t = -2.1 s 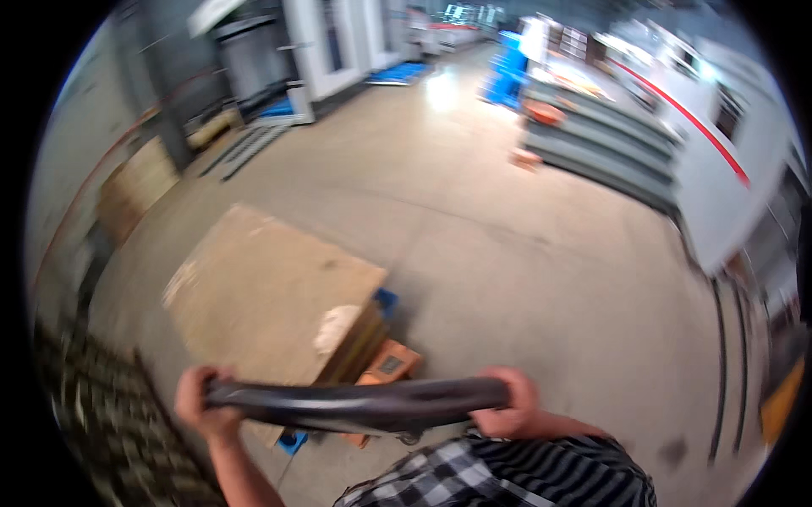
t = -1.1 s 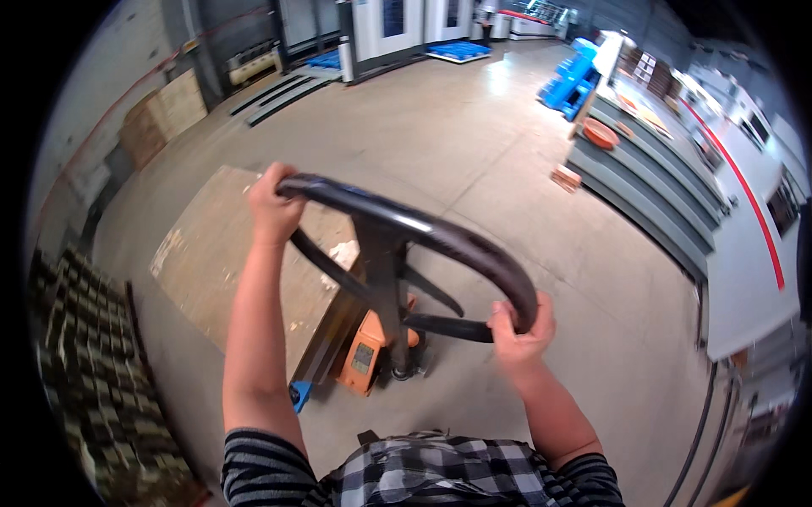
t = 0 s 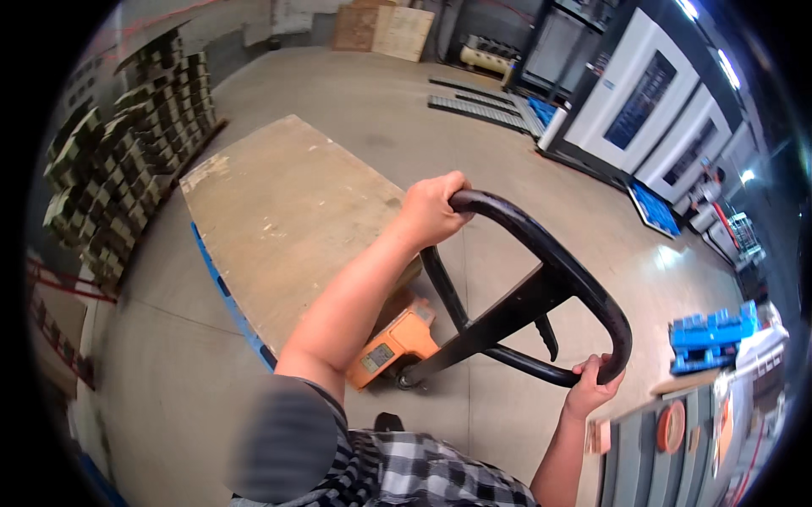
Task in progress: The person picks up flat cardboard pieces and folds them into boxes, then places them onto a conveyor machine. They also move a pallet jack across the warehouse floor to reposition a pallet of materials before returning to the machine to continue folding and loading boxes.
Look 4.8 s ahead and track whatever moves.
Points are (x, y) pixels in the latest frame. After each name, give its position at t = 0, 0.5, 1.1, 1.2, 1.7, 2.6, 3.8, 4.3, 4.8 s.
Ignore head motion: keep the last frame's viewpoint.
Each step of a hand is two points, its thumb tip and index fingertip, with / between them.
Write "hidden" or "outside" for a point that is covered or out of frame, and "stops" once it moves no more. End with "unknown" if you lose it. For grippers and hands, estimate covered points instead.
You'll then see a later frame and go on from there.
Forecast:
orange pallet jack with black handle: (406, 340) (474, 237) (476, 161) (468, 147) (428, 109) (359, 78) (253, 87) (207, 112) (167, 137)
blue pallet with board-topped cardboard stack: (292, 222) (364, 169) (389, 130) (386, 119) (362, 96) (324, 72) (231, 84) (185, 112) (142, 137)
left hand: (467, 212)/(463, 199) (492, 135)/(487, 126) (462, 85)/(458, 81) (451, 80)/(447, 76) (412, 59)/(408, 56) (333, 51)/(331, 49) (235, 69)/(234, 67) (184, 92)/(183, 91) (146, 126)/(146, 125)
right hand: (594, 358)/(605, 354) (591, 215)/(597, 211) (542, 123)/(544, 120) (527, 113)/(530, 110) (473, 77)/(475, 74) (360, 49)/(360, 47) (219, 74)/(219, 73) (166, 102)/(165, 102) (119, 148)/(117, 147)

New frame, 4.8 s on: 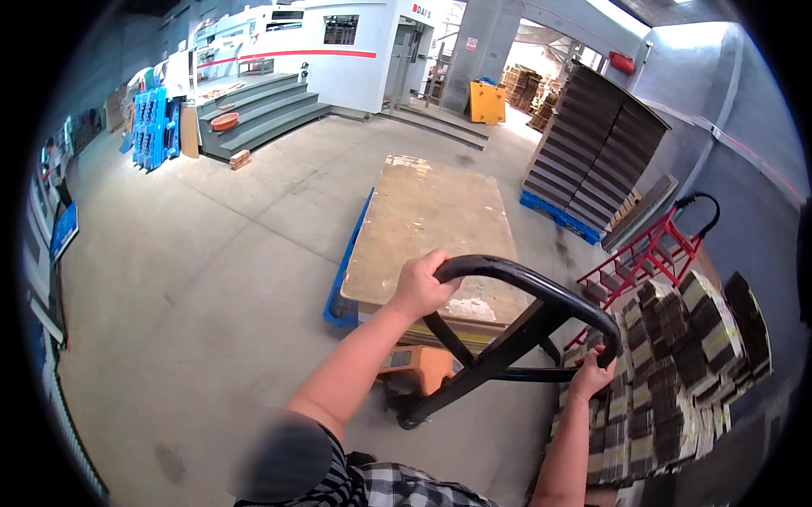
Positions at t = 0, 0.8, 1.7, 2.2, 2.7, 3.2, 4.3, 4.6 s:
orange pallet jack with black handle: (431, 370) (465, 222) (449, 146) (444, 133) (440, 107) (433, 100) stops
blue pallet with board-topped cardboard stack: (434, 234) (453, 149) (444, 103) (441, 99) (445, 86) (441, 82) (446, 84) (439, 84)
left hand: (461, 275)/(454, 267) (479, 161)/(475, 157) (447, 110)/(444, 108) (453, 105)/(449, 103) (417, 96)/(415, 94) (406, 95)/(404, 94) (429, 99)/(428, 96) (444, 94)/(443, 93)
right hand: (596, 349)/(600, 346) (554, 196)/(556, 194) (506, 141)/(508, 140) (495, 122)/(496, 121) (465, 112)/(466, 110) (455, 115)/(455, 116) (474, 116)/(475, 116) (479, 107)/(481, 107)

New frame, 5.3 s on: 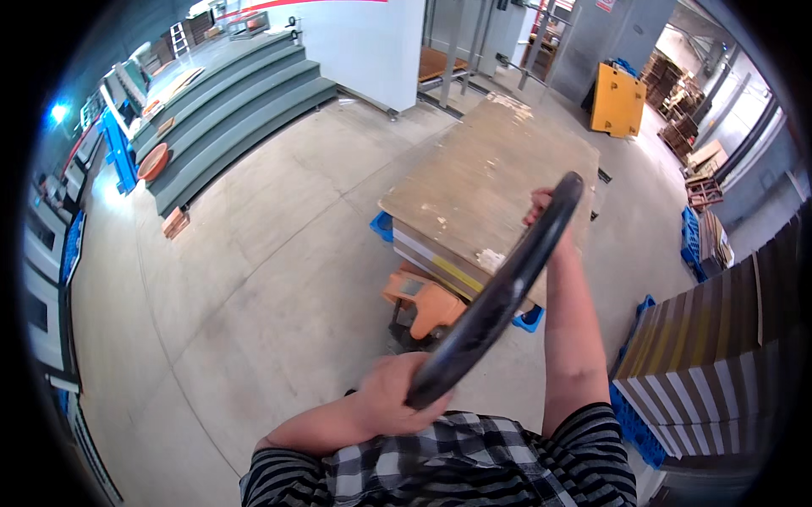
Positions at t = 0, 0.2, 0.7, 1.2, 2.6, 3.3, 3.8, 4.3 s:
orange pallet jack with black handle: (429, 308) (460, 304) (421, 282) (400, 292) (428, 278) (347, 242) (337, 225) (337, 220)
blue pallet with board-topped cardboard stack: (488, 190) (522, 192) (536, 171) (508, 186) (546, 189) (391, 148) (492, 187) (492, 187)
left hand: (453, 391)/(426, 365) (370, 352)/(357, 332) (279, 222)/(274, 211) (304, 142)/(301, 141) (354, 110)/(354, 105) (387, 106)/(384, 103) (390, 111)/(387, 108) (402, 115)/(402, 112)
right hand: (539, 194)/(540, 192) (504, 180)/(504, 184) (483, 189)/(489, 189) (468, 245)/(485, 244) (447, 159)/(459, 154) (466, 184)/(465, 169) (465, 205)/(471, 184) (483, 212)/(495, 187)

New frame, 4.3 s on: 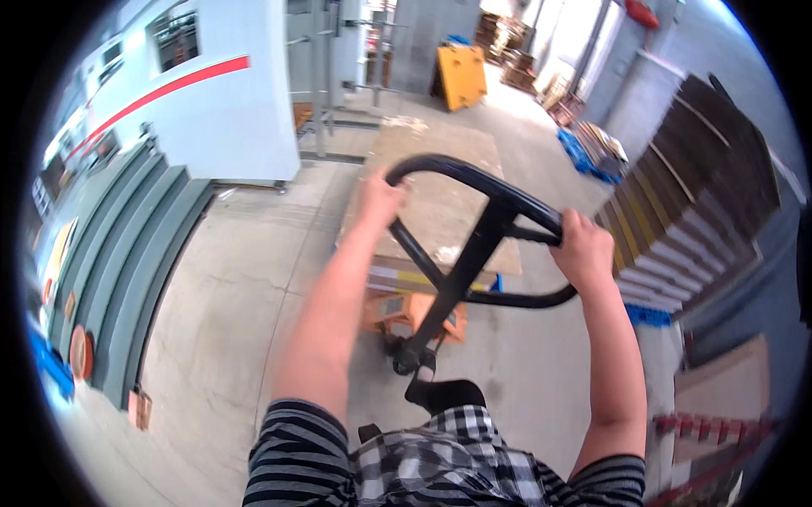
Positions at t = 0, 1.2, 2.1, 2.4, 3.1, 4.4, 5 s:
orange pallet jack with black handle: (419, 314) (386, 344) (450, 473) (477, 501) hidden hidden hidden
left hand: (408, 185)/(402, 181) (414, 218)/(402, 209) outside outside unknown
right hand: (561, 242)/(568, 223) (572, 293)/(581, 270) outside outside unknown

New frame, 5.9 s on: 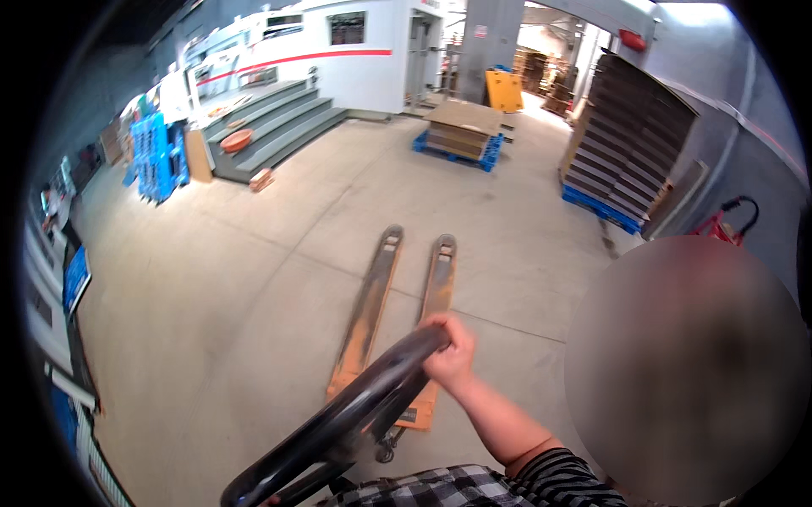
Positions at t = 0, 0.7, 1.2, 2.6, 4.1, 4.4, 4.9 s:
orange pallet jack with black handle: (387, 399) (274, 395) (203, 328) (283, 165) (504, 158) (520, 148) (539, 135)
left hand: (262, 487)/(253, 478) (207, 401)/(196, 402) (150, 289)/(147, 289) (300, 126)/(298, 128) (524, 129)/(521, 131) (532, 123)/(530, 124) (537, 111)/(535, 112)
right hand: (425, 337)/(429, 327) (321, 244)/(322, 232) (261, 208)/(262, 202) (282, 155)/(284, 148) (590, 164)/(592, 163) (592, 153)/(593, 153) (584, 133)/(585, 132)

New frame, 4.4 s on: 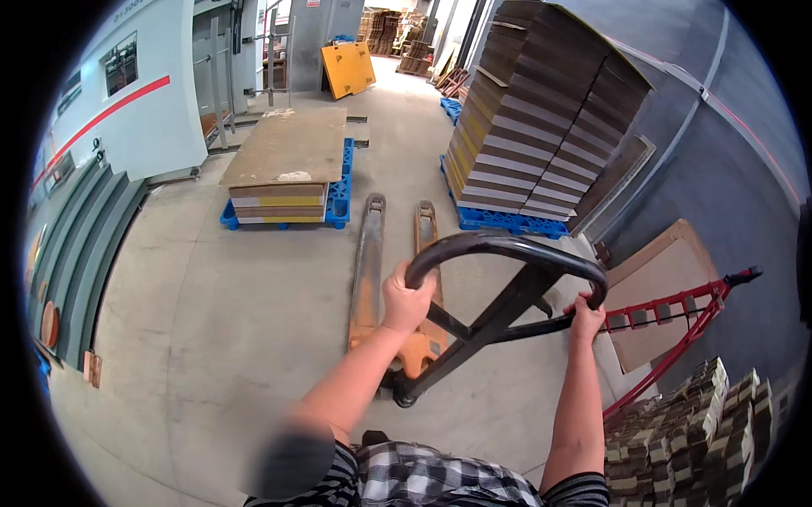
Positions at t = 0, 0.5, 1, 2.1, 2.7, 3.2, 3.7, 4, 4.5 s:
orange pallet jack with black handle: (409, 351) (431, 220) (421, 146) (414, 88) (418, 74) (414, 64) (413, 56) (411, 53) (414, 48)
left hand: (431, 273)/(425, 275) (416, 153)/(411, 155) (399, 103)/(396, 105) (404, 69)/(403, 70) (415, 60)/(413, 61) (411, 53)/(410, 54) (404, 47)/(403, 48) stops
right hand: (581, 298)/(583, 295) (522, 177)/(524, 175) (479, 122)/(480, 121) (451, 78)/(451, 77) (451, 68)/(452, 67) (441, 59)/(441, 59) (430, 52)/(430, 52) stops

